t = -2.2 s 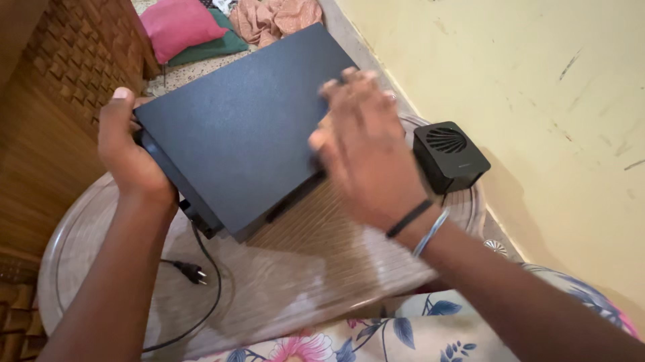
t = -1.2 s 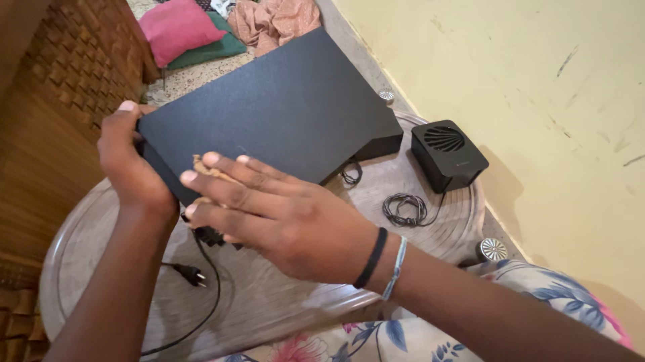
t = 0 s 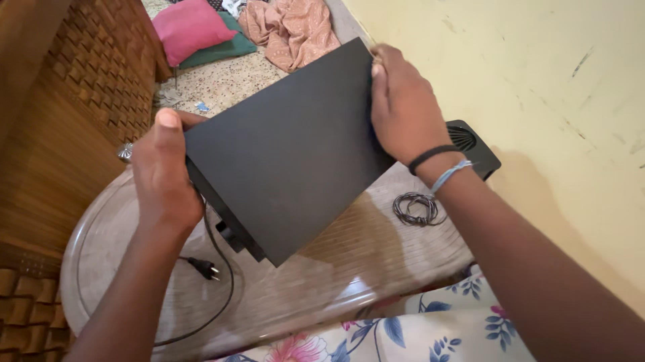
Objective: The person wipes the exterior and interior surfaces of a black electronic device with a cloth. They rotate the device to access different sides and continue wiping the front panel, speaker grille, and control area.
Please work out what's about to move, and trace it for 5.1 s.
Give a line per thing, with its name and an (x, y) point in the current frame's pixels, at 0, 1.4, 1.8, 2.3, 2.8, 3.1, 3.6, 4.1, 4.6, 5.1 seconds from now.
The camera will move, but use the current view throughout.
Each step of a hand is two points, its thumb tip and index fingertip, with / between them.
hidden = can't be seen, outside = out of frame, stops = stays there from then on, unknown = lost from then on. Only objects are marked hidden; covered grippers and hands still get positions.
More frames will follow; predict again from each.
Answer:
large black subwoofer speaker: (287, 149) (275, 121) (271, 135) (264, 154) (279, 159) (277, 157) (291, 158) (299, 152) (296, 158) (303, 158)
small tan cloth: hidden hidden hidden hidden hidden hidden hidden (294, 108) (238, 139) (278, 145)
left hand: (161, 115)/(207, 131) (162, 76)/(176, 97) (214, 74)/(195, 77) (214, 99)/(193, 80) (232, 132)/(222, 108) (192, 136)/(175, 113) (198, 105)/(197, 122) (186, 98)/(195, 116) (164, 91)/(197, 112) (178, 92)/(199, 120)
right hand: (377, 65)/(375, 52) (389, 119)/(364, 132) (358, 143)/(335, 154) (332, 161)/(320, 169) (361, 144)/(346, 144) (377, 134)/(362, 136) (398, 138)/(380, 125) (303, 171)/(273, 127) (268, 209)/(230, 162) (285, 193)/(256, 165)

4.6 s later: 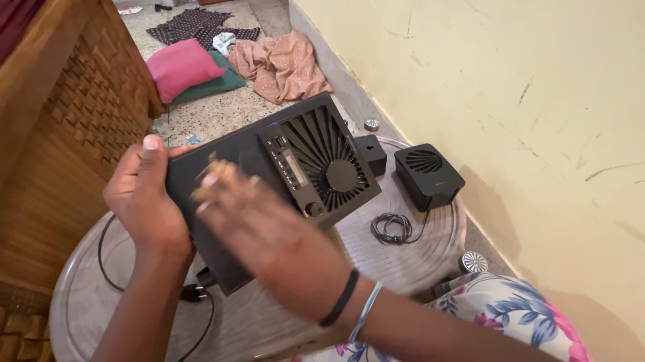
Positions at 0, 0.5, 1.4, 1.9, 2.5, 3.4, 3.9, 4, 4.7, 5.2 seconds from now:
large black subwoofer speaker: (272, 189) (278, 189) (278, 189) (282, 191) stops
small tan cloth: (212, 179) (248, 182) (219, 216) (227, 222) (258, 177) (231, 223) (259, 151) (231, 164) (216, 168) (182, 195)
left hand: (149, 139)/(179, 155) (161, 139)/(181, 161) (163, 140)/(191, 159) (167, 144)/(191, 167) (166, 143)/(192, 164) (171, 145)/(190, 171) (172, 147)/(191, 173) (171, 146)/(195, 166) (144, 155)/(193, 161) (152, 162)/(190, 163)
right hand: (242, 238)/(205, 200) (256, 223)/(228, 201) (221, 251)/(225, 208) (214, 244)/(216, 197) (279, 188)/(269, 149) (229, 248)/(233, 210) (281, 149)/(274, 117) (244, 194)/(238, 155) (246, 182)/(217, 157) (205, 232)/(197, 218)

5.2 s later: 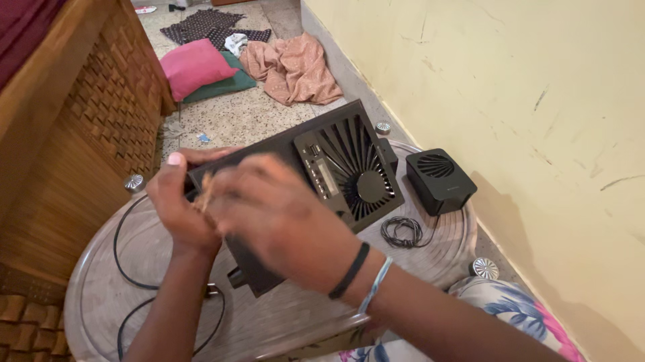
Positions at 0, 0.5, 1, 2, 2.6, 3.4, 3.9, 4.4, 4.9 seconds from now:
large black subwoofer speaker: (298, 194) (302, 199) (301, 199) (307, 198) (304, 199) (307, 199) stops
small tan cloth: (206, 193) (211, 222) (221, 191) (245, 133) (182, 173) (226, 144) hidden hidden hidden
left hand: (173, 160)/(208, 161) (183, 173)/(217, 170) (184, 171)/(218, 171) (188, 174)/(224, 168) (196, 173)/(217, 178) (188, 167)/(221, 173) (189, 173)/(222, 171) (198, 170)/(230, 166) (193, 167)/(225, 167)
right hand: (227, 230)/(220, 216) (232, 247)/(226, 237) (237, 214)/(235, 211) (249, 163)/(240, 148) (205, 223)/(182, 194) (236, 176)/(213, 158) (251, 164)/(238, 161) (265, 162)/(252, 153) (240, 175)/(234, 172)

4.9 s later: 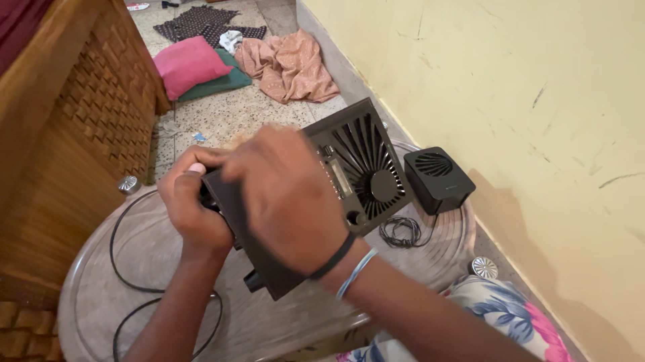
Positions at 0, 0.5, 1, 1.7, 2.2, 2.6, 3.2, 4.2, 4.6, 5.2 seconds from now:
large black subwoofer speaker: (309, 195) (312, 193) (315, 193) (312, 192) (312, 191) (316, 193) (309, 192) (306, 185) (302, 183) (298, 175)
small tan cloth: hidden hidden hidden hidden (277, 142) hidden hidden (257, 110) (264, 142) (274, 190)
left hand: (193, 166)/(225, 166) (197, 164)/(229, 165) (199, 165)/(230, 165) (197, 165)/(230, 164) (196, 167)/(231, 168) (195, 164)/(225, 170) (194, 168)/(229, 167) (190, 156)/(224, 158) (186, 155)/(220, 156) (181, 147)/(205, 153)
right hand: (242, 174)/(237, 170) (236, 189)/(227, 185) (241, 194)/(223, 188) (266, 160)/(254, 149) (281, 138)/(273, 130) (251, 182)/(223, 155) (282, 141)/(268, 113) (281, 159)/(259, 107) (260, 175)/(245, 133) (309, 224)/(274, 168)

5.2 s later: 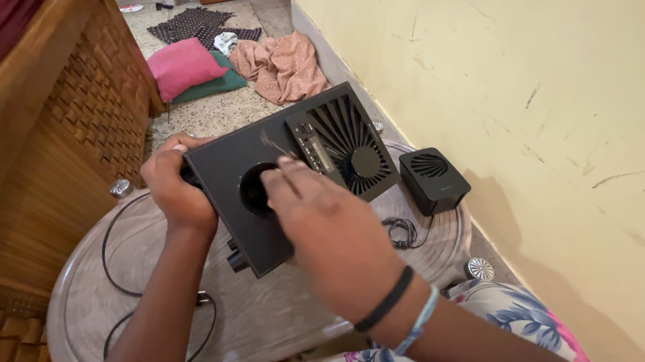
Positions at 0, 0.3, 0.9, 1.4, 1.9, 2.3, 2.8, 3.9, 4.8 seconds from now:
large black subwoofer speaker: (293, 177) (293, 178) (291, 174) (294, 176) (291, 177) (306, 181) (289, 167) (293, 167) (300, 180)
small tan cloth: (268, 192) (274, 221) (291, 194) (302, 176) (283, 169) (280, 150) (298, 202) (293, 194) (280, 152)
left hand: (176, 150)/(201, 156) (197, 153)/(190, 169) (182, 149)/(199, 158) (204, 148)/(198, 159) (177, 149)/(200, 160) (191, 155)/(224, 156) (177, 142)/(198, 153) (174, 140)/(197, 144) (187, 152)/(221, 150)
right hand: (303, 226)/(268, 170) (274, 218)/(267, 184) (272, 212)/(262, 154) (305, 186)/(291, 150) (295, 172)/(288, 159) (287, 154)/(281, 142) (309, 196)/(303, 197) (306, 187)/(295, 185) (289, 156)/(276, 140)

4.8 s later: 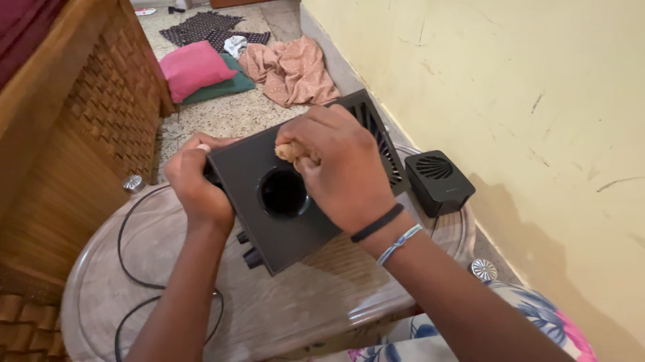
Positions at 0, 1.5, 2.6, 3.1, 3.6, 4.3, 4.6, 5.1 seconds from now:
large black subwoofer speaker: (307, 180) (301, 170) (305, 168) (305, 172) (319, 183) (310, 167) (316, 175) (319, 179)
small tan cloth: (290, 152) (311, 206) (247, 245) (250, 192) (243, 113) (247, 177) (228, 186) hidden
left hand: (198, 150)/(230, 150) (189, 140)/(215, 150) (199, 143)/(228, 148) (195, 147)/(225, 149) (217, 153)/(233, 168) (219, 144)/(228, 145) (236, 150)/(234, 155) (212, 153)/(241, 157)
right hand: (298, 157)/(286, 141) (316, 207)/(316, 196) (245, 294)/(226, 285) (248, 233)/(238, 195) (241, 164)/(221, 120) (248, 231)/(224, 182) (241, 200)/(218, 144) (251, 203)/(226, 157)

